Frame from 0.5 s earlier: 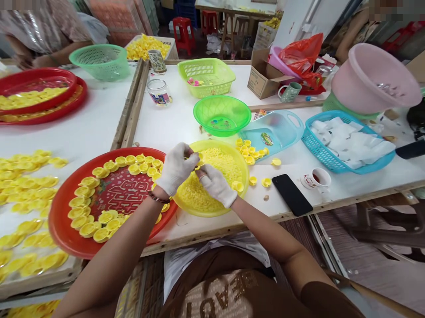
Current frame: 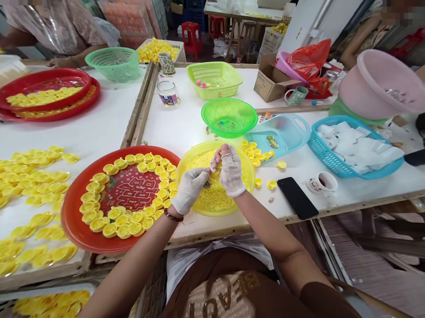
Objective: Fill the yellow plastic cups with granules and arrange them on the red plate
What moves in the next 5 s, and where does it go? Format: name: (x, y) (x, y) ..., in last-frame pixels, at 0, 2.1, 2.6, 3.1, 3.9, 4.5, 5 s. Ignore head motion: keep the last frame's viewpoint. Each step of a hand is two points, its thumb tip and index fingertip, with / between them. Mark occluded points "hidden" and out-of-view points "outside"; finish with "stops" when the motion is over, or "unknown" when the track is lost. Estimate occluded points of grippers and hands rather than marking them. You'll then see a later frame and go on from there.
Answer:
small yellow plastic cup: hidden hidden (197, 165) (200, 167) (205, 170) (201, 173) (118, 179)
left hand: (212, 170)/(212, 177) (249, 183)/(246, 185) (199, 161)/(196, 166) (214, 170)/(212, 180) (202, 165)/(201, 174) (200, 166)/(197, 174) (110, 179)/(110, 186)

